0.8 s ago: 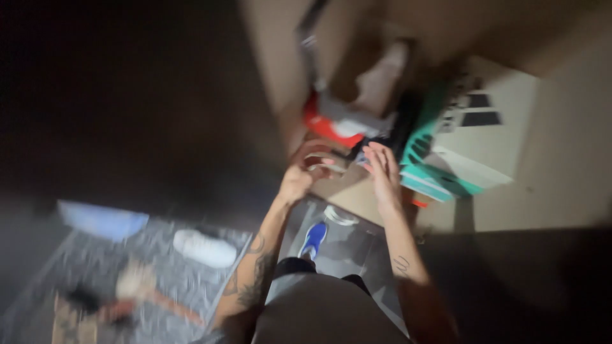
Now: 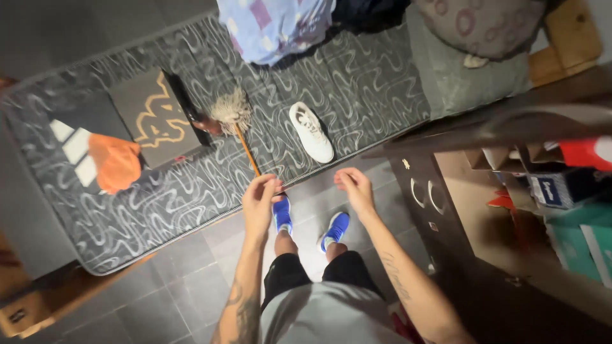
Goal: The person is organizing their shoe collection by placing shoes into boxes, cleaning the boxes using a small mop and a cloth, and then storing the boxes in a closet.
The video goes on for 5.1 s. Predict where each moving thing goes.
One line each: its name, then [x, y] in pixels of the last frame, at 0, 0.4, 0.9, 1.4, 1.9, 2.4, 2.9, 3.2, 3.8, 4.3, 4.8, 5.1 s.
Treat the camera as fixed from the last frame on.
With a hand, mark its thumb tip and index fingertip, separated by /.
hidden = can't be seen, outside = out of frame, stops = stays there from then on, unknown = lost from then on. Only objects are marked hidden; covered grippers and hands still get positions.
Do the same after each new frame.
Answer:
white sneaker: [311, 133] [308, 132] [295, 142] [383, 199] [597, 225] outside outside outside hidden hidden hidden hidden
left hand: [274, 181]/[275, 178] [238, 172]/[256, 174] [259, 165]/[247, 151] [372, 260]/[371, 189] outside/[574, 220] outside outside outside outside outside outside outside
right hand: [342, 175]/[338, 175] [291, 141]/[295, 128] [301, 147]/[298, 140] [408, 233]/[413, 228] [582, 311]/outside outside outside outside outside outside outside outside

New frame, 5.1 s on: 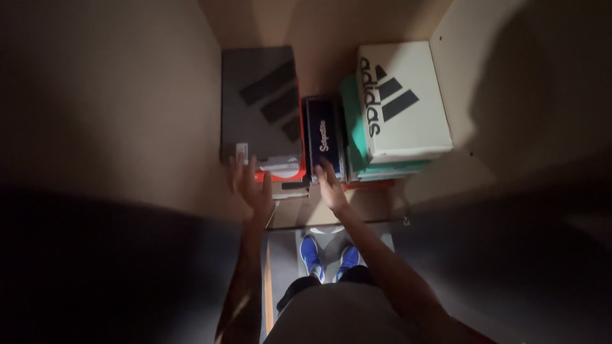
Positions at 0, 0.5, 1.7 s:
left hand: [270, 170]/[252, 155] [256, 294]/[249, 284] outside
right hand: [317, 162]/[322, 155] [327, 247]/[314, 241] outside

